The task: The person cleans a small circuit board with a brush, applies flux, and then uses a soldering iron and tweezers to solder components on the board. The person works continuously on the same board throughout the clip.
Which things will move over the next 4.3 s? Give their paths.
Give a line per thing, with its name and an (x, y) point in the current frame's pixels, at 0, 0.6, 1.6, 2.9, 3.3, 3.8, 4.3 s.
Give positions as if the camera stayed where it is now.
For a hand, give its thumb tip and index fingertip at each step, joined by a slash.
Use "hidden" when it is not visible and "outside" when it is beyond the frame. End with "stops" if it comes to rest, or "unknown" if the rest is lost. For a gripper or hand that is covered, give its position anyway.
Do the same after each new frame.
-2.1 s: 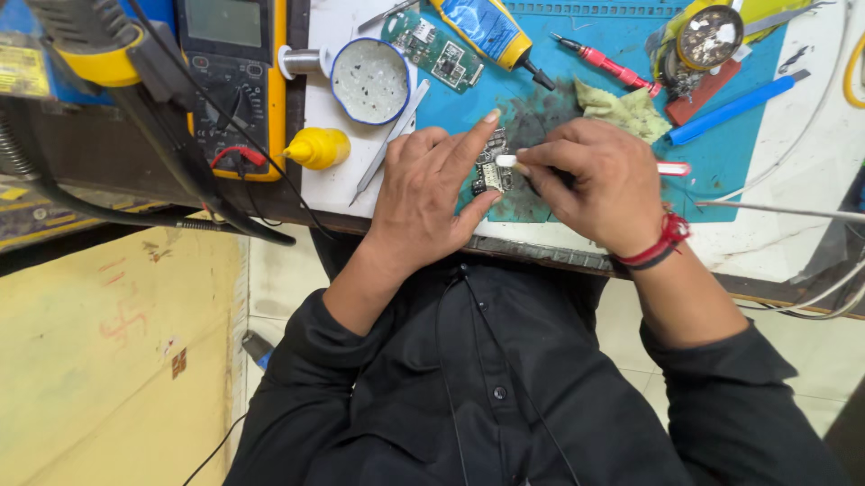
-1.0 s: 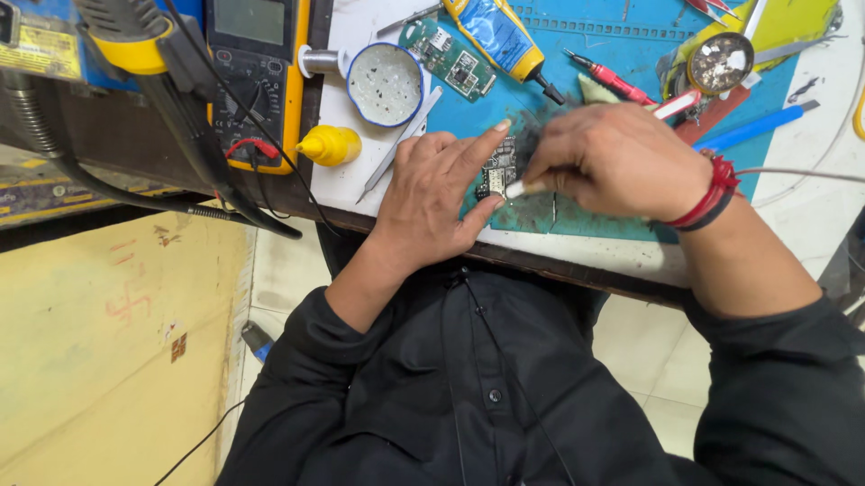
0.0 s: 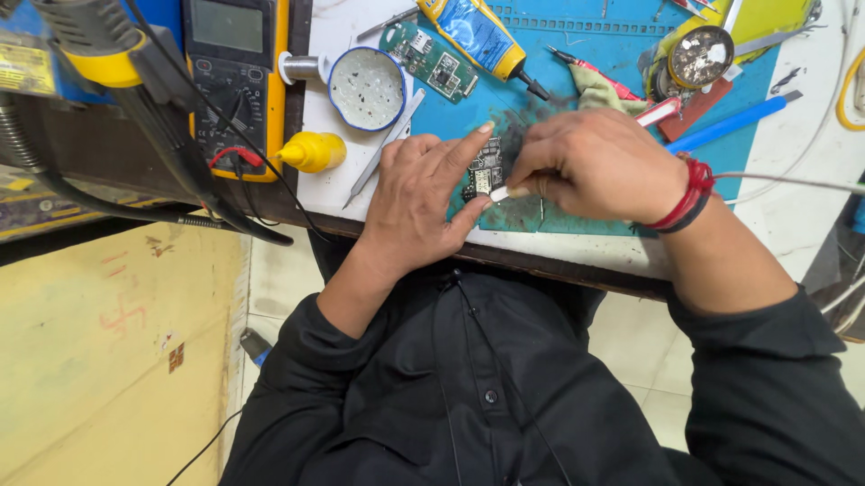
red and white toothbrush: (587, 150) (590, 140) (593, 133) (584, 148) (591, 143) (609, 138) (604, 138)
yellow squeeze bottle: (312, 151) (312, 151) (312, 151) (312, 151) (312, 151) (312, 151) (346, 159)
left hand: (485, 203)/(486, 124) (485, 202)/(486, 123) (484, 195)/(486, 119) (486, 206)/(483, 122) (485, 203)/(483, 117) (417, 209)/(377, 198) (371, 158)/(330, 125)
right hand: (537, 192)/(523, 188) (523, 166)/(521, 159) (525, 156)/(525, 153) (515, 174)/(516, 165) (528, 158)/(521, 151) (544, 138)/(548, 126) (538, 132)/(547, 121)

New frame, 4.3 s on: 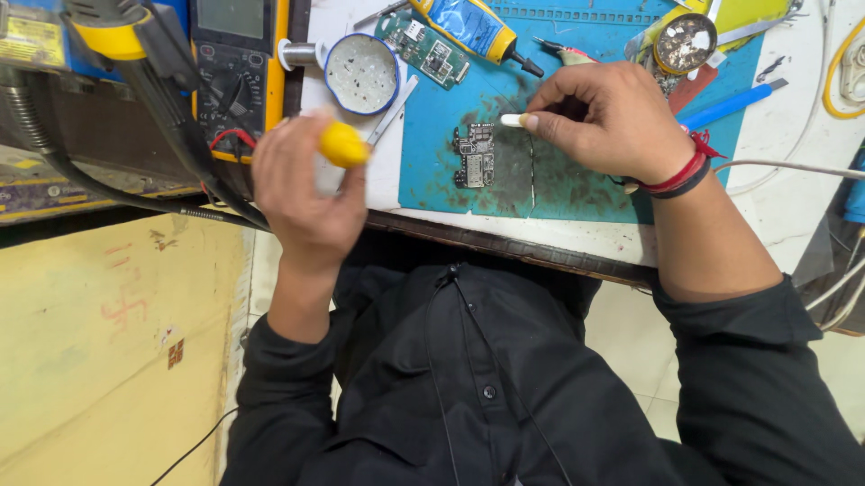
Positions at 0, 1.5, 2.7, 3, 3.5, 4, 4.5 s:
red and white toothbrush: (595, 127) (595, 128) (578, 133) (568, 137) (554, 143) (577, 137) (575, 147)
yellow squeeze bottle: (341, 143) (400, 150) (313, 114) stops
left hand: (366, 144)/(326, 109) (402, 155)/(410, 133) (387, 190)/(317, 171) (490, 192)/(446, 89) (488, 193)/(440, 88) (492, 194)/(449, 89) (488, 194)/(460, 95)
right hand: (530, 122)/(539, 112) (527, 124)/(536, 112) (511, 140)/(510, 128) (503, 148)/(503, 138) (500, 163)/(489, 155) (508, 161)/(500, 151) (517, 156)/(515, 150)

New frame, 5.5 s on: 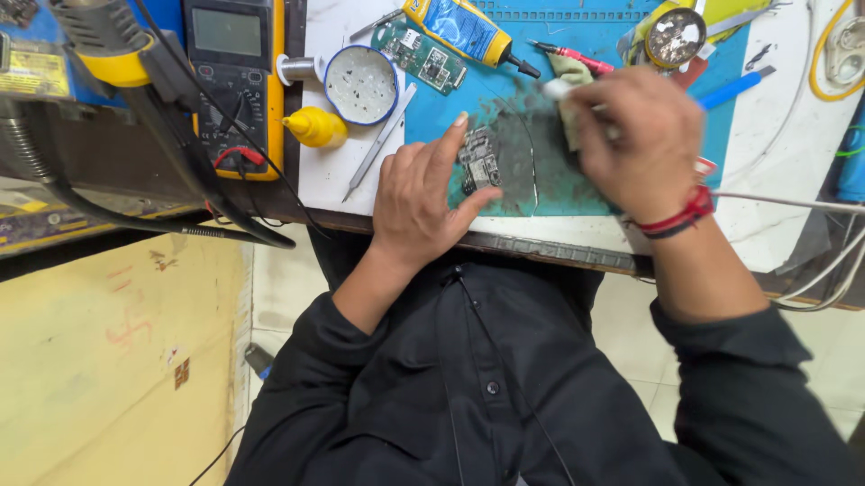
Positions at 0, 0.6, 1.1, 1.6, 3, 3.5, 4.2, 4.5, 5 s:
red and white toothbrush: (630, 128) (701, 94) stops
metal tweezers: (380, 140) (380, 140) (380, 140) (561, 135) (553, 195) (552, 194) (555, 189) (552, 196) (547, 194)
left hand: (498, 192)/(459, 114) (478, 200)/(465, 150) (481, 218)/(478, 190) (478, 203)/(467, 153) (489, 192)/(472, 121) (487, 190)/(472, 119) (484, 195)/(469, 127) (485, 186)/(473, 132) (484, 188)/(481, 159)
right hand: (583, 106)/(585, 106) (487, 168)/(489, 146) (372, 173)/(371, 164) (567, 119)/(554, 87) (516, 176)/(523, 167) (515, 175)/(522, 166) (519, 173)/(528, 161) (512, 171)/(522, 162) (509, 170)/(518, 163)

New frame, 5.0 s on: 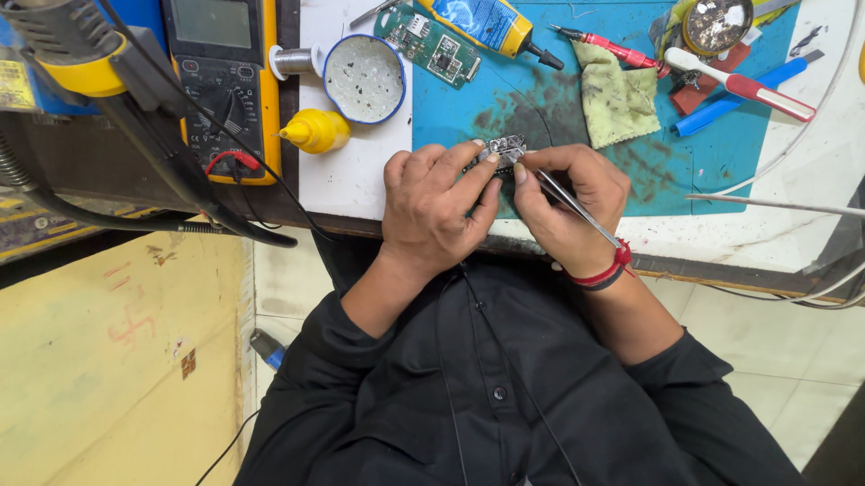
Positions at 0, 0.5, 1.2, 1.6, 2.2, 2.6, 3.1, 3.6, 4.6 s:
yellow squeeze bottle: (316, 131) (316, 131) (316, 131) (316, 131) (345, 38) outside stops
metal tweezers: (568, 200) (562, 199) (561, 196) (567, 196) (564, 197) (555, 195) (265, 235) (262, 398) (417, 159)
right hand: (523, 166)/(533, 159) (519, 166)/(530, 159) (520, 164)/(531, 157) (524, 167)/(534, 157) (515, 164)/(525, 154) (504, 174)/(524, 166) (358, 116)/(332, 84) unknown

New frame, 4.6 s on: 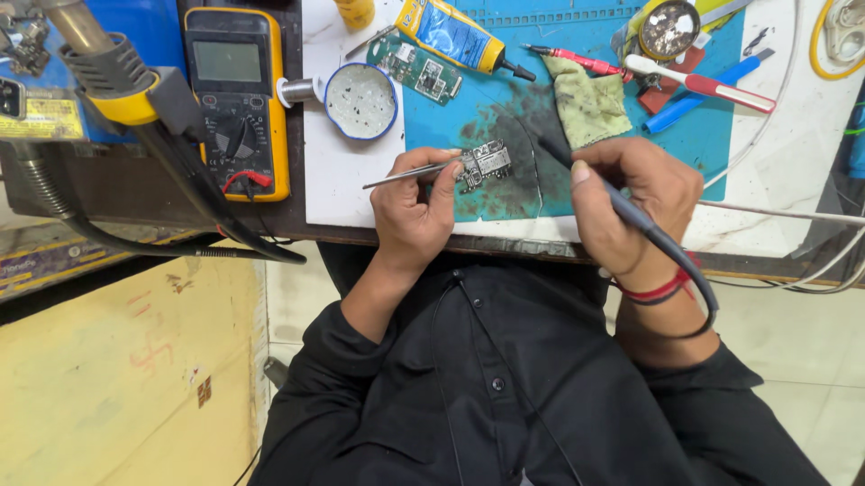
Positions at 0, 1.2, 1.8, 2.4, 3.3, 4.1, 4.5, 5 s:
metal tweezers: (414, 173) (435, 181) stops
black soldering iron: (615, 201) (575, 196) (572, 196) (572, 196) (573, 199) stops
left hand: (456, 165)/(445, 155) (469, 168)/(459, 160) stops
right hand: (581, 165)/(581, 152) (528, 172)/(534, 173) stops

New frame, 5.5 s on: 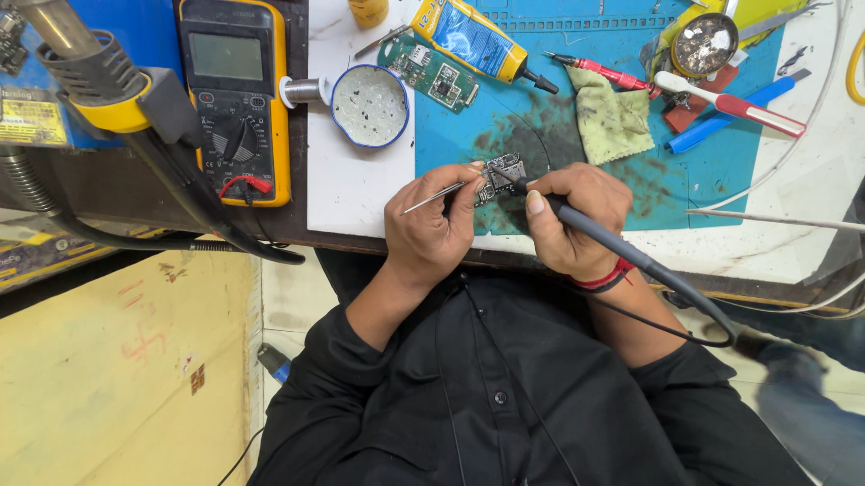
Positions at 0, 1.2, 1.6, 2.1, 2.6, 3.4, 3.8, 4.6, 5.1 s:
metal tweezers: (441, 193) (416, 175) (435, 185) (453, 195) stops
black soldering iron: (578, 221) (555, 207) (582, 221) (586, 231) (584, 232) stops
left hand: (480, 180)/(469, 172) (463, 173)/(451, 157) (476, 174)/(466, 164) (489, 183)/(480, 175) stops
right hand: (533, 189)/(540, 190) (513, 204)/(552, 158) (548, 190)/(553, 185) (543, 198)/(553, 200) (538, 195)/(547, 196) stops

